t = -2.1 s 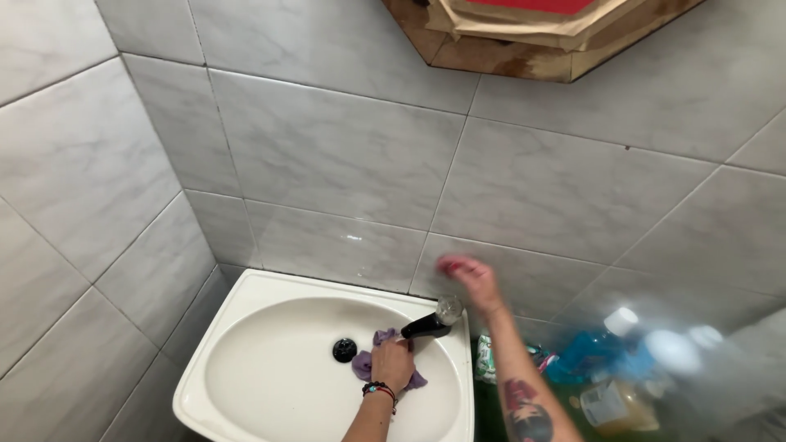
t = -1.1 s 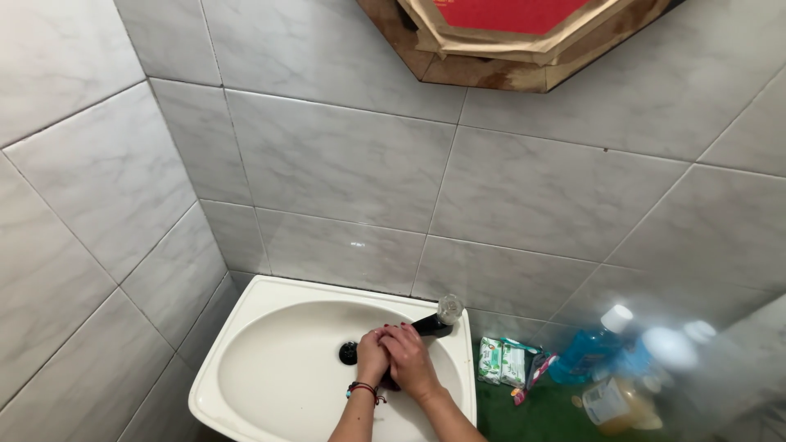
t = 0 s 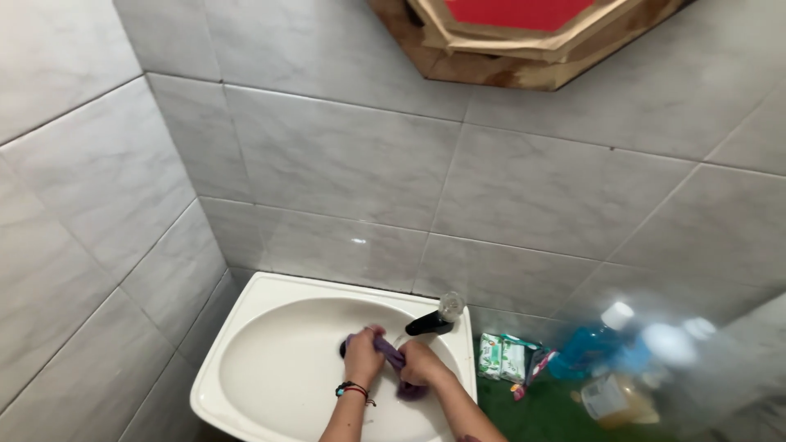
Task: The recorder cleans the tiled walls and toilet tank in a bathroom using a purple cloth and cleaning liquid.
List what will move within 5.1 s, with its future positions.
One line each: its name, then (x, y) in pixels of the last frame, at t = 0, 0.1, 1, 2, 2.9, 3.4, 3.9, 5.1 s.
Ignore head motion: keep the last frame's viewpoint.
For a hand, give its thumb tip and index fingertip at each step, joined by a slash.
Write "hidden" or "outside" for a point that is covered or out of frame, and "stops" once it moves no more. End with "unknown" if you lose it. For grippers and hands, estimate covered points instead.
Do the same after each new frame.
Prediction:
purple cloth: (392, 356) (392, 347) (405, 303) (403, 349) (402, 354) (406, 344) (398, 344) (391, 321)
left hand: (379, 350)/(383, 332) (377, 336)/(378, 318) (397, 304)/(399, 294) (405, 328)/(405, 327) (406, 342)/(406, 331) (401, 333)/(401, 317) (392, 323)/(395, 309) (387, 326)/(377, 294)
right hand: (405, 372)/(402, 366) (404, 366)/(401, 360) (428, 307)/(429, 305) (428, 329)/(429, 326) (434, 308)/(435, 293) (436, 309)/(436, 293) (449, 309)/(444, 297) (382, 360)/(382, 322)

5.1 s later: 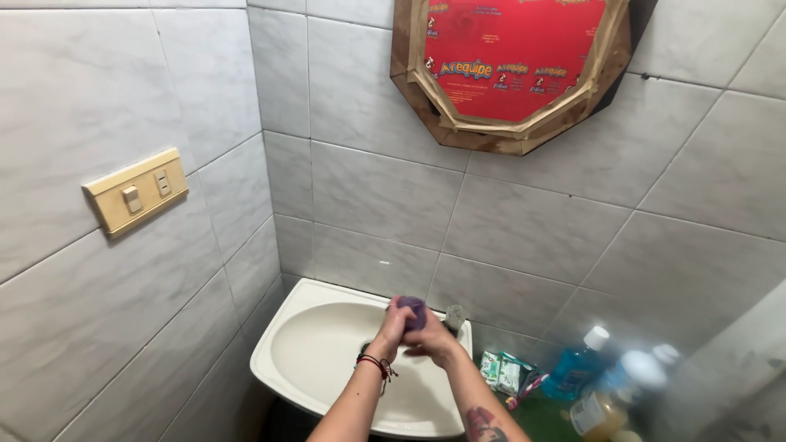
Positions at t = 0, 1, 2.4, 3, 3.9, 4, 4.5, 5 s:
purple cloth: (413, 313) (416, 311) (415, 331) (463, 347) (469, 348) (474, 348) (464, 348) (464, 348)
left hand: (409, 317)/(402, 297) (406, 319)/(420, 299) (409, 341)/(407, 306) (452, 355)/(452, 335) (458, 382)/(471, 347) (471, 383)/(480, 343) (533, 409)/(552, 373) (611, 430)/(627, 400)
right hand: (405, 336)/(406, 310) (410, 333)/(417, 326) (417, 344)/(420, 324) (457, 360)/(473, 353) (471, 398)/(475, 357) (477, 396)/(483, 356) (549, 422)/(561, 386) (628, 439)/(640, 407)

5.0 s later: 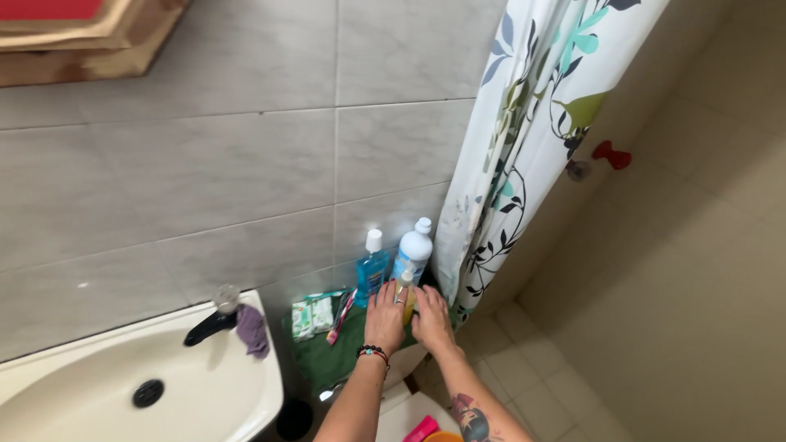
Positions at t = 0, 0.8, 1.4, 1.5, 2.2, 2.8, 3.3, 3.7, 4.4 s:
yellow soap pump bottle: (408, 304) (402, 293) (397, 283) (399, 283) (319, 339) (73, 392) (79, 383) (86, 413) (86, 413)
large pale blue bottle: (414, 252) (411, 251) (411, 259) (412, 260) (354, 311) (114, 383) (106, 374) (112, 360) (112, 360)
left hand: (402, 320)/(405, 288) (411, 279)/(410, 264) (403, 275)/(404, 267) (404, 275)/(404, 267) (304, 291)/(292, 270) (46, 375)/(11, 364) (56, 375)/(25, 356) (93, 351)/(66, 328) (319, 294)/(321, 277)
right hand: (416, 317)/(416, 287) (413, 247)/(426, 219) (414, 251)/(420, 232) (415, 254)/(421, 237) (345, 265)/(352, 244) (82, 334)/(87, 304) (86, 318)/(73, 313) (120, 333)/(109, 314) (341, 279)/(341, 264)

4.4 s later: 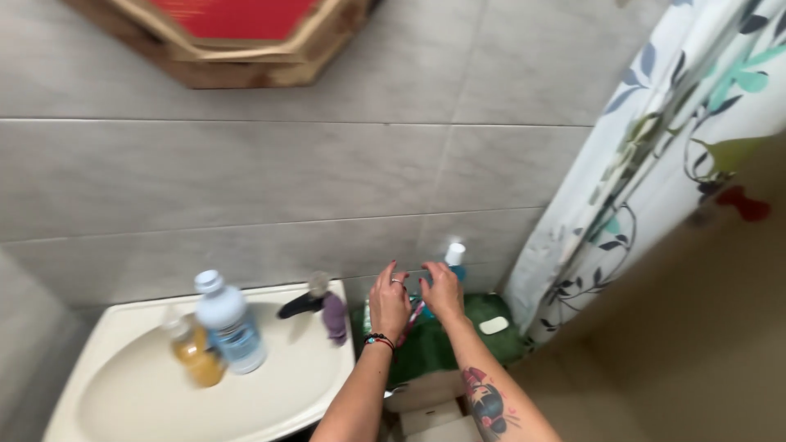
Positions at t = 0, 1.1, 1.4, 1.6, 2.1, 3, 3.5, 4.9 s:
blue mouthwash bottle: (452, 275) (448, 288) (427, 273) (387, 266) (243, 309) (230, 353) stops
green-white packets with teal toothbrush: (370, 314) (370, 314) (370, 314) (370, 314) (370, 314) (370, 314) (370, 314) (387, 309)
left hand: (400, 291)/(404, 275) (452, 291)/(439, 274) (438, 277)/(420, 263) (396, 271)/(375, 258) (242, 319)/(212, 309) (262, 325)/(252, 303) (360, 311)/(356, 293) (405, 315)/(379, 311)
right hand: (421, 280)/(423, 265) (459, 271)/(459, 255) (435, 257)/(441, 241) (381, 248)/(405, 234) (211, 289)/(244, 267) (259, 314)/(271, 301) (370, 293)/(381, 286) (423, 316)/(418, 310)

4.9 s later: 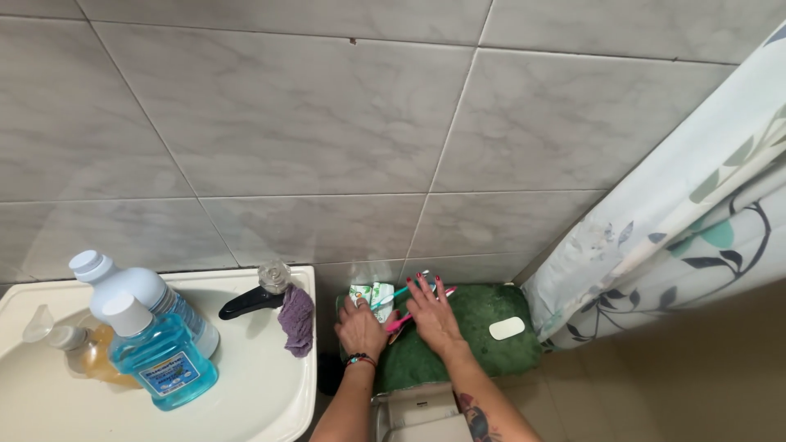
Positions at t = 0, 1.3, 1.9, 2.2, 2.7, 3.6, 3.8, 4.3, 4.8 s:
green-white packets with teal toothbrush: (373, 301) (380, 301) (390, 301) (387, 303) (265, 325) (200, 380) (191, 389) (211, 391) (211, 391)
bunch of toothbrushes and toothpaste: (411, 312) (419, 315) (422, 314) (419, 313) (316, 322) (237, 385) (229, 362) stops
left hand: (394, 312)/(362, 303) (404, 324)/(353, 292) (397, 299)/(370, 292) (392, 300)/(363, 295) (265, 330)/(241, 336) (195, 395)/(179, 370) (206, 402)/(182, 369) (291, 379)/(293, 357) (436, 353)/(441, 343)
right hand: (418, 313)/(413, 306) (413, 302)/(418, 308) (406, 300)/(405, 301) (407, 299)/(405, 298) (303, 313)/(302, 307) (242, 367)/(254, 336) (249, 363)/(253, 330) (317, 350)/(312, 336) (459, 346)/(458, 332)

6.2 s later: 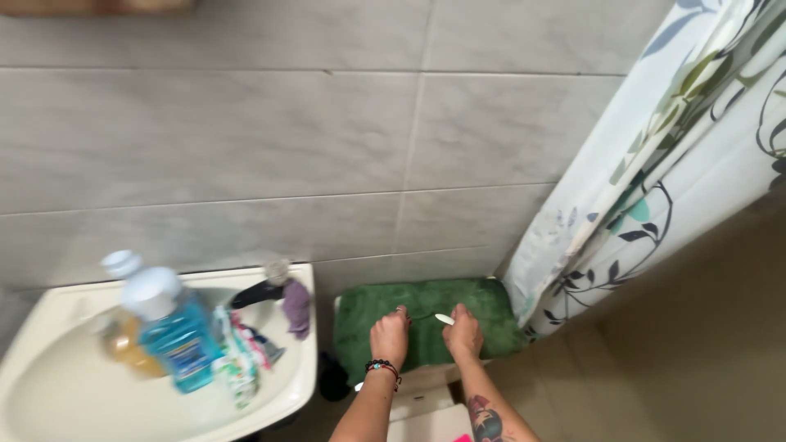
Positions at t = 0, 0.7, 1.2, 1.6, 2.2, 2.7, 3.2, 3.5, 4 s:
thin white soap bar: (445, 319) (219, 341) (30, 373) (19, 333) (77, 297) (73, 306) (68, 316) stops
small round brass piece: (404, 312) (163, 357) outside outside (45, 317) (47, 325) (48, 333) stops
left hand: (405, 317)/(402, 318) (171, 361)/(171, 363) outside outside (41, 316)/(45, 318) (35, 321)/(38, 322) (60, 341)/(62, 330) (261, 332)/(264, 319) (312, 315)/(289, 297)
right hand: (452, 320)/(454, 314) (234, 342)/(231, 330) (54, 374)/(46, 361) (34, 342)/(31, 335) (78, 311)/(81, 283) (58, 319)/(61, 284) (40, 344)/(16, 325) (265, 322)/(257, 303) (379, 327)/(371, 309)

